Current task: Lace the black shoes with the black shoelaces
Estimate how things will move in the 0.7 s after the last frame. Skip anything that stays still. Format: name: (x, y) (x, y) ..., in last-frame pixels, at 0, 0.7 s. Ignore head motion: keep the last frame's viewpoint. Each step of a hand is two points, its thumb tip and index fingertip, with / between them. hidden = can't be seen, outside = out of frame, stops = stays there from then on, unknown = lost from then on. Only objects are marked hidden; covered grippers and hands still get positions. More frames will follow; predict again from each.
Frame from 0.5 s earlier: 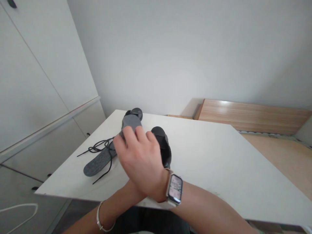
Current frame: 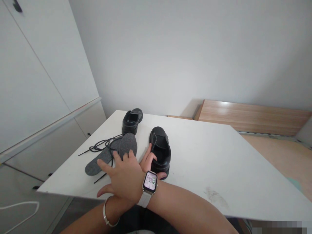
black leather shoe: (160, 151) (153, 125)
left hand: (162, 173)/(159, 163) (155, 133)/(150, 127)
right hand: (92, 199)/(99, 161) (120, 183)/(122, 184)

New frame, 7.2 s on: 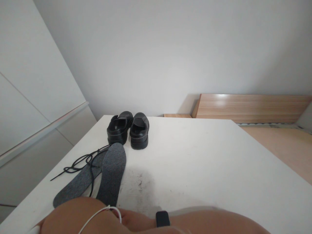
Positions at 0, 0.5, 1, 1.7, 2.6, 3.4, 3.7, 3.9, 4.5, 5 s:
black leather shoe: (139, 131) (139, 131) (139, 131) (142, 129) (168, 151) (169, 157) (169, 157) (169, 157) (170, 167) (178, 175)
gray felt insole: (112, 174) (112, 174) (112, 174) (112, 174) (161, 223) (189, 208) (175, 208) (167, 194) (175, 169) (180, 178)

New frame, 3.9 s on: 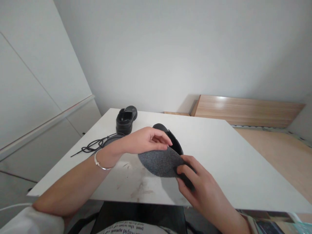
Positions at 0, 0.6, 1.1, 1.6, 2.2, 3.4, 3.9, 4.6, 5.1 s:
black leather shoe: (170, 139) (168, 153) (174, 159) (174, 157) (173, 160) (172, 158) (172, 158) (162, 159) (164, 155)
gray felt insole: (167, 164) (173, 149) (176, 155) (205, 161) hidden hidden hidden hidden hidden
black shoelace: (101, 142) (101, 142) (101, 142) (101, 142) (101, 142) (101, 142) (101, 142) (101, 142) (106, 148)
left hand: (167, 144)/(171, 144) (172, 145)/(170, 143) (173, 134)/(173, 136) (167, 134)/(171, 131) (164, 144)/(171, 130) (161, 141)/(171, 130) (163, 140)/(171, 130) (167, 139)/(168, 147) (115, 139)/(114, 136)
right hand: (182, 175)/(178, 174) (173, 151)/(177, 159) (180, 157)/(183, 166) (211, 168)/(217, 179) (172, 147)/(171, 150) unknown

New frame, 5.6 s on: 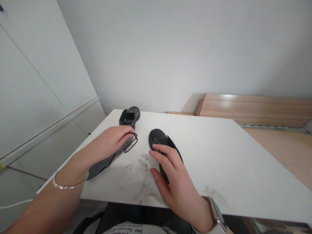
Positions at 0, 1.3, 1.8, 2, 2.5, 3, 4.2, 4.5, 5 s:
black shoelace: (128, 143) (152, 170) (156, 132) (155, 121) (166, 137) (163, 137) (164, 133) stops
right hand: (155, 172)/(148, 155) (233, 153)/(235, 151) (252, 156)/(267, 154) (242, 134)/(247, 133) (202, 124)/(203, 119) (179, 132)/(174, 144) (176, 138)/(177, 142) (174, 139)/(175, 143) (174, 140)/(174, 143)

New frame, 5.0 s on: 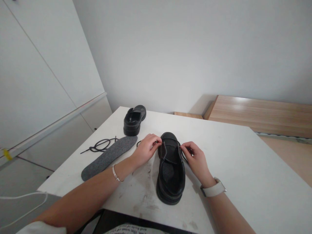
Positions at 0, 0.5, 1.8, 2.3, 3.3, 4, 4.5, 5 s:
black shoelace: (170, 139) (170, 140) (172, 139) (168, 141) (189, 86) (198, 86) (217, 86) (197, 115)
left hand: (161, 143)/(162, 144) (162, 143)/(162, 144) (174, 139)/(172, 134) (167, 135)/(165, 134) unknown
right hand: (181, 146)/(181, 149) (180, 146)/(176, 147) (176, 139)/(175, 136) (177, 140)/(176, 140) unknown

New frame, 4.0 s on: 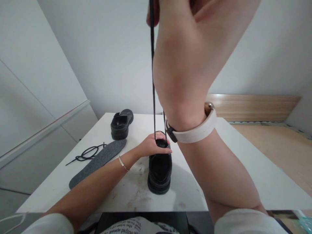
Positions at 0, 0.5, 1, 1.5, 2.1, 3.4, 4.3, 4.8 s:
black shoelace: (155, 88) (170, 87) (164, 109) (168, 140) (160, 142) stops
left hand: (172, 153)/(170, 145) (169, 113)/(162, 105) (166, 75)/(168, 86) (100, 103)/(104, 102) (142, 134)/(143, 134) (148, 145)/(147, 148) (148, 144)/(148, 148) (150, 142)/(152, 145)

